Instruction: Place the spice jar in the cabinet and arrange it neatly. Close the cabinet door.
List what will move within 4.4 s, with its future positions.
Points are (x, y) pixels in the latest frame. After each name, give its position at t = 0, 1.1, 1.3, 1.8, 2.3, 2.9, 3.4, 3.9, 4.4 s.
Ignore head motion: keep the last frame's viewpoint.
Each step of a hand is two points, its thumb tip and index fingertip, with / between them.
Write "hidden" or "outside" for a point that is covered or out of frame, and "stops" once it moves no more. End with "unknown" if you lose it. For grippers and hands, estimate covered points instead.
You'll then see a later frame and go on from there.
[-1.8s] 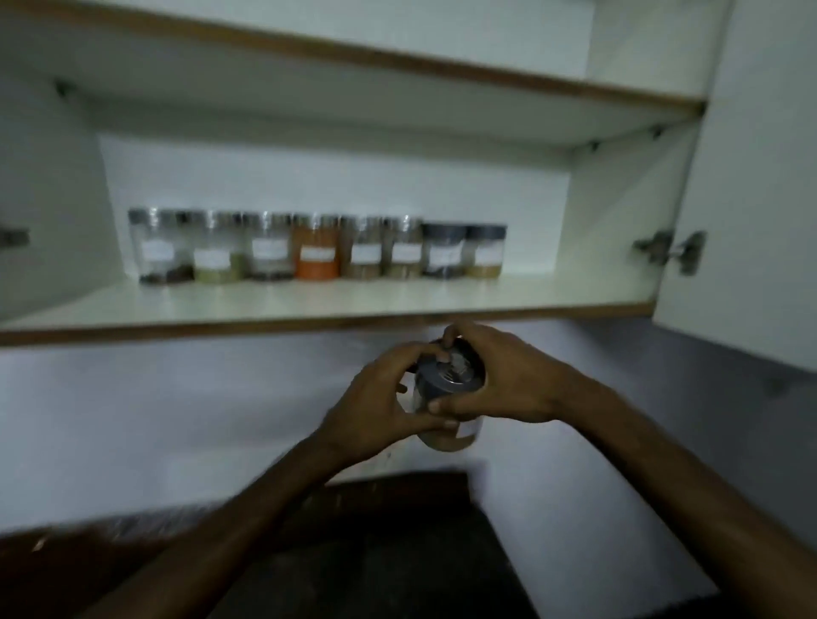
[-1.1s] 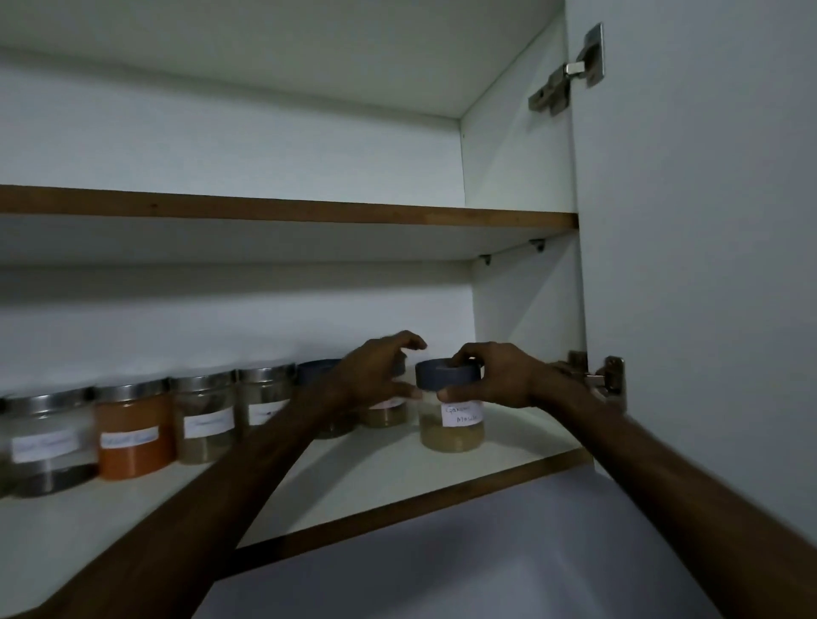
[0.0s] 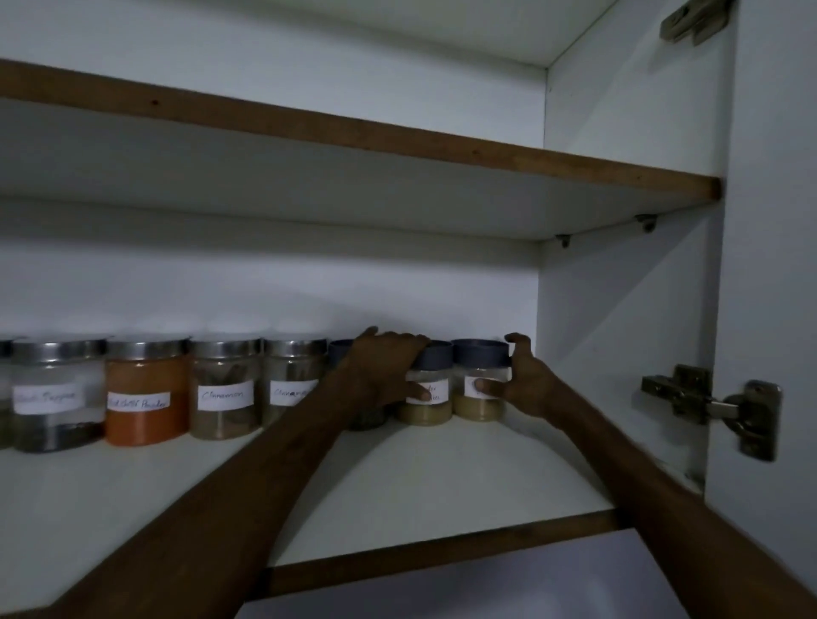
wood-grain cabinet door with white inner face: (772, 306) (772, 306) (772, 306) (772, 306) (772, 306) (772, 306) (772, 306) (772, 306) outside
left hand: (434, 390)/(434, 342) (264, 373)/(273, 297) (142, 367)/(154, 286) outside outside outside unknown
right hand: (473, 384)/(503, 335) (408, 421)/(373, 387) (402, 419)/(367, 393) (254, 428)/(203, 398) (235, 418)/(204, 366) (17, 434)/(127, 266) unknown

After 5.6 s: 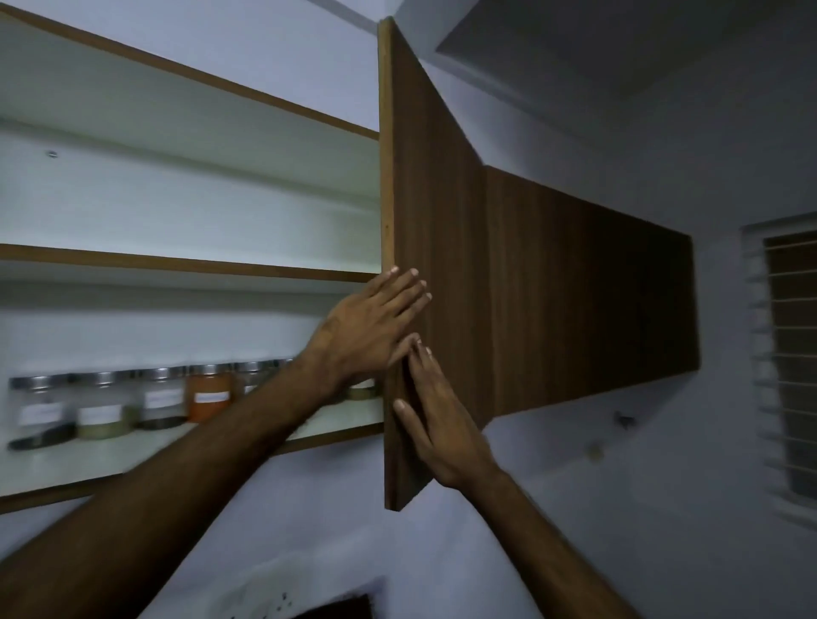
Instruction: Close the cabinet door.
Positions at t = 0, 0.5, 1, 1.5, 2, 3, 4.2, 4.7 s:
wood-grain cabinet door with white inner face: (437, 274) (409, 283) (410, 290) (419, 288) (403, 304) stops
wood-grain cabinet door with white inner face: outside outside outside outside outside outside (16, 242) (108, 254)
left hand: (422, 333)/(428, 285) (327, 379)/(323, 308) (324, 399)/(315, 322) (323, 400)/(316, 328) (318, 408)/(301, 342) unknown
right hand: (394, 395)/(411, 340) (322, 385)/(339, 331) (321, 389)/(336, 336) (320, 392)/(338, 336) (308, 383)/(324, 332) unknown

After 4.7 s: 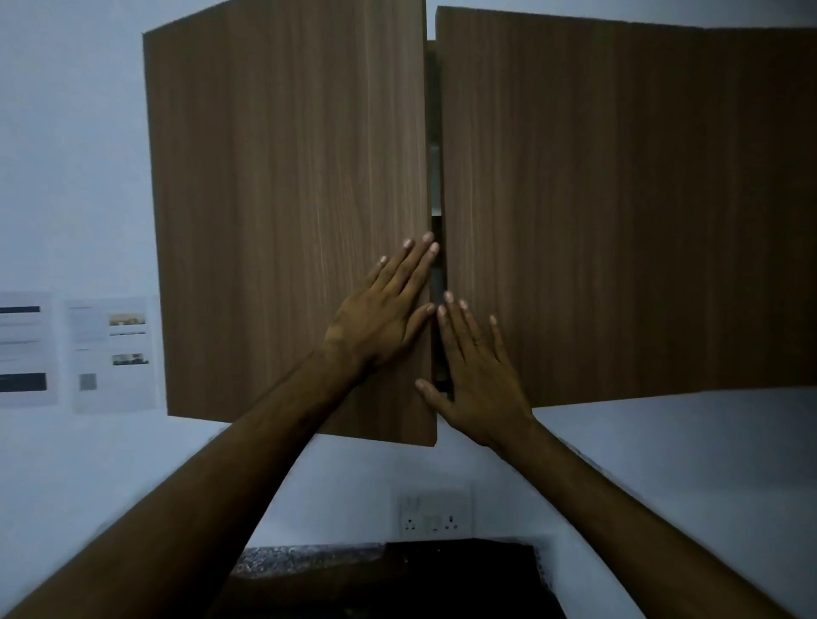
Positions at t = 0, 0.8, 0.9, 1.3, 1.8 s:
wood-grain cabinet door with white inner face: (294, 219) (304, 245) (302, 244) (293, 238) (293, 238)
left hand: (432, 301)/(429, 246) (441, 314)/(429, 270) (441, 316)/(428, 271) (441, 322)/(427, 280) (433, 321)/(419, 277)
right hand: (417, 374)/(443, 307) (444, 343)/(461, 302) (443, 342)/(461, 302) (449, 341)/(464, 301) (439, 328)/(458, 286)

